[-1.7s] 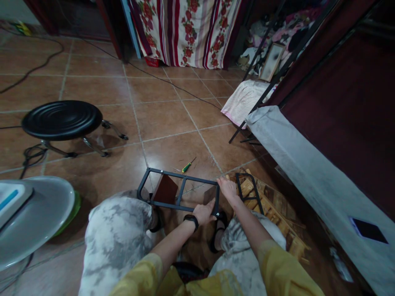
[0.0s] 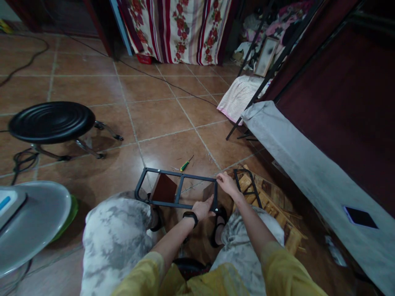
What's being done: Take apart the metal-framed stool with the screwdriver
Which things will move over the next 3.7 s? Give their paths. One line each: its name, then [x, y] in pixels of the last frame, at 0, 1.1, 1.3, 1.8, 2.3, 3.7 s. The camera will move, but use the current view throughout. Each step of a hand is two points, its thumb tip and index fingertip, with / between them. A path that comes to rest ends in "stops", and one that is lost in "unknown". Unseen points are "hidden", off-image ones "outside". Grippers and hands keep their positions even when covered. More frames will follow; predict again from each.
right hand: [218, 178]/[217, 179] [217, 179]/[217, 180] [216, 179]/[219, 182] [217, 179]/[219, 181] [218, 181]/[217, 182] [215, 208]/[217, 213]

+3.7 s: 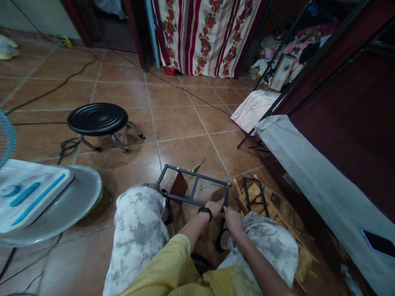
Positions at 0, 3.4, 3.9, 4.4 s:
black metal frame with brown wooden panels: [193, 188] [204, 184] [204, 183] [203, 187]
right hand: [226, 209]/[227, 214] [224, 195]/[224, 200] [222, 195]/[222, 199] [214, 219]/[214, 217]

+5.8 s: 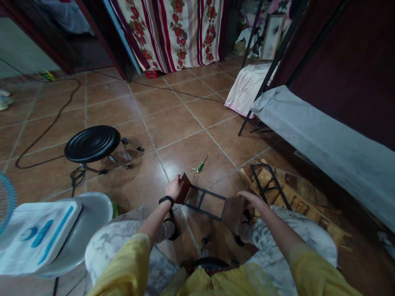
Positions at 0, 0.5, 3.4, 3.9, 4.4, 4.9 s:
black metal frame with brown wooden panels: [206, 203] [206, 204] [208, 183] [206, 181] [207, 182] [203, 184]
left hand: [183, 182]/[180, 177] [180, 187]/[175, 180] [186, 182]/[185, 179] [186, 180]/[187, 182] [187, 182]/[185, 182] [189, 182]/[185, 185]
right hand: [238, 197]/[238, 200] [237, 201]/[236, 199] [222, 180]/[219, 179] [223, 183]/[219, 183] [226, 189]/[226, 187] [223, 181]/[221, 180]

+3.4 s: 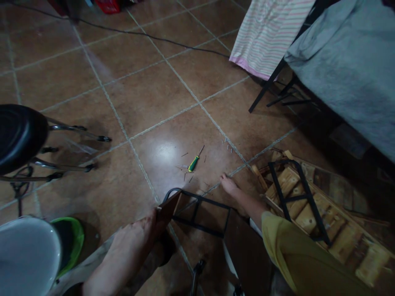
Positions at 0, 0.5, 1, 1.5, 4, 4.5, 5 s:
black metal frame with brown wooden panels: [201, 216] [197, 218] [200, 216] [190, 227] [207, 232] [190, 260] [175, 282]
bare black metal side frame: [297, 198] [297, 198] [297, 198] [297, 198] [305, 192] [268, 195] [197, 223]
left hand: [156, 227]/[157, 213] [154, 225]/[159, 222] [157, 226]/[157, 221] [161, 227]/[155, 228] [144, 239]/[144, 223] [137, 251]/[136, 238] [137, 256]/[139, 244]
right hand: [225, 183]/[220, 180] [226, 188]/[221, 187] [230, 195]/[230, 191] [226, 186]/[223, 184] [313, 197]/[310, 201] [287, 281]/[283, 258] [174, 269]/[181, 278]

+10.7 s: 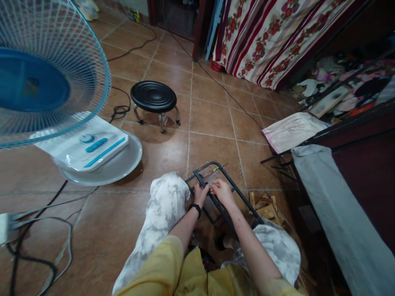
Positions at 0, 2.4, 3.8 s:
right hand: [212, 186]/[212, 185] [203, 183]/[206, 186] [205, 180]/[208, 185]

